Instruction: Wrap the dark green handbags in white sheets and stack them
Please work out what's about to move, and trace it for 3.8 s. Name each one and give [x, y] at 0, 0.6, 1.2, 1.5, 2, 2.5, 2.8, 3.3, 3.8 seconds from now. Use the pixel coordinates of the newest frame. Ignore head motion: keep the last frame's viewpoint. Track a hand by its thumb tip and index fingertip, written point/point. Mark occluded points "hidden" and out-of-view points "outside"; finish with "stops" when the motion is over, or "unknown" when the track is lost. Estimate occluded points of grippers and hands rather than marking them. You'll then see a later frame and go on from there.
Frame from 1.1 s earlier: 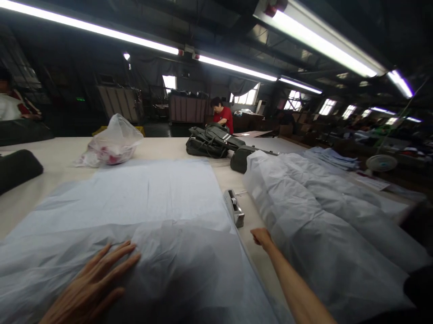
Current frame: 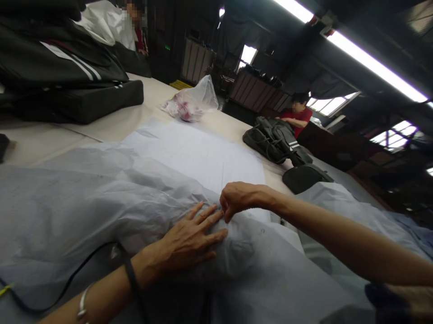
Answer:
handbag wrapped in white sheet: [156, 221] [177, 231] [166, 244] [166, 244] [167, 233] [162, 228] [155, 226] [152, 226] [167, 227]
left hand: [215, 255]/[227, 233] [215, 257]/[226, 235] [37, 208]/[55, 174] [15, 162]/[37, 171] [60, 199]/[67, 210] unknown
right hand: [227, 222]/[227, 214] [232, 187]/[233, 183] [192, 202]/[194, 192] [90, 220]/[114, 196] [66, 222]/[70, 216] [130, 185]/[130, 184] [128, 183]/[128, 181] [138, 180]/[143, 183] [138, 174]/[143, 178]

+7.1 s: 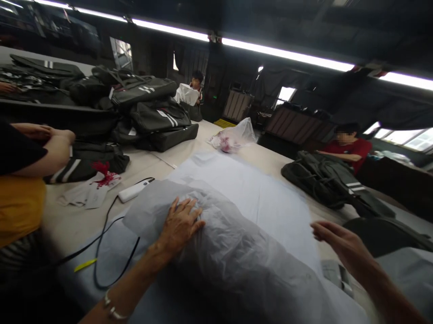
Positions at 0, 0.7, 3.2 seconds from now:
handbag wrapped in white sheet: [227, 248] [217, 244] outside
left hand: [203, 219]/[203, 211] [201, 231]/[202, 210] outside
right hand: [300, 219]/[298, 223] [198, 207]/[203, 203] outside

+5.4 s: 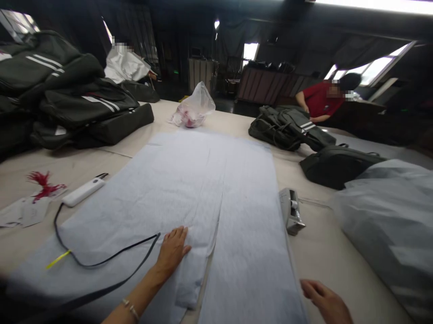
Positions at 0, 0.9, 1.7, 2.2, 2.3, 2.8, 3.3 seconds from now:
white wrapping sheet: [156, 216] [129, 203] [144, 181] [162, 176] [161, 173] [164, 160] [163, 163]
white wrapping sheet: [247, 229] [247, 229] [247, 229] [247, 229] [247, 229] [247, 229] [237, 186]
left hand: [185, 243]/[188, 230] [163, 224]/[168, 207] [188, 203]/[187, 188] [196, 182]/[197, 179] [195, 180]/[196, 180] [194, 172]/[193, 165] [194, 170]/[195, 170]
right hand: [290, 278]/[291, 289] [178, 238]/[183, 233] [164, 243]/[167, 224] [179, 226]/[178, 221] [197, 205]/[195, 203] [195, 174]/[195, 170] [230, 182]/[237, 179]

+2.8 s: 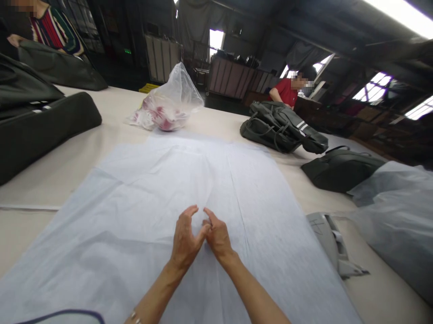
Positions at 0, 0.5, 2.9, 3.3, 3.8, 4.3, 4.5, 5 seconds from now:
white wrapping sheet: [145, 234] [142, 231] [133, 234] [134, 230] [147, 217] stops
white wrapping sheet: [274, 238] [276, 235] [258, 231] [266, 234] [266, 227] [261, 222] stops
left hand: [203, 224]/[198, 210] [195, 210]/[197, 211] [193, 207]/[194, 208] [197, 211]/[196, 204] [203, 191]/[202, 192] [202, 188]/[203, 188] [199, 192]/[202, 190] [199, 192]/[203, 192]
right hand: [203, 224]/[200, 213] [247, 215]/[253, 206] unknown

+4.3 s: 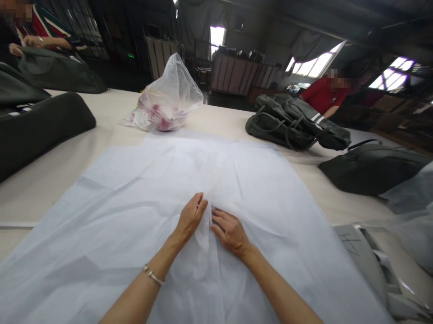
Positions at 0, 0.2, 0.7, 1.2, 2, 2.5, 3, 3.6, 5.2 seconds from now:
white wrapping sheet: [135, 234] [134, 233] [133, 235] [132, 231] [135, 214] [138, 209] [154, 206] [157, 202] hidden
white wrapping sheet: [277, 238] [278, 238] [274, 236] [272, 233] [272, 228] [273, 227] [279, 226] [281, 223] [274, 234]
left hand: [202, 198]/[204, 196] [199, 202]/[203, 198] [199, 202]/[203, 200] [200, 203]/[204, 201] [207, 189]/[207, 178] [200, 177]/[203, 178] [222, 182]/[222, 187] [222, 188]/[223, 179] unknown
right hand: [213, 225]/[210, 214] [237, 199]/[237, 193] [244, 190]/[245, 186] [227, 194]/[232, 176] [223, 184]/[222, 176] [219, 185]/[222, 176] [226, 189]/[225, 182] [228, 189]/[226, 182] [428, 293]/[413, 293]

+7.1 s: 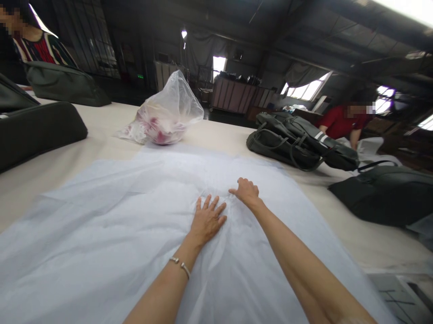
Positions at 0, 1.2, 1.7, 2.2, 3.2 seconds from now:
white wrapping sheet: [135, 238] [143, 245] [135, 254] [135, 254] outside
left hand: [225, 216]/[226, 204] [228, 210]/[222, 196] [217, 255]/[220, 235] unknown
right hand: [230, 189]/[238, 181] [231, 195]/[233, 191] [247, 198]/[248, 185] unknown

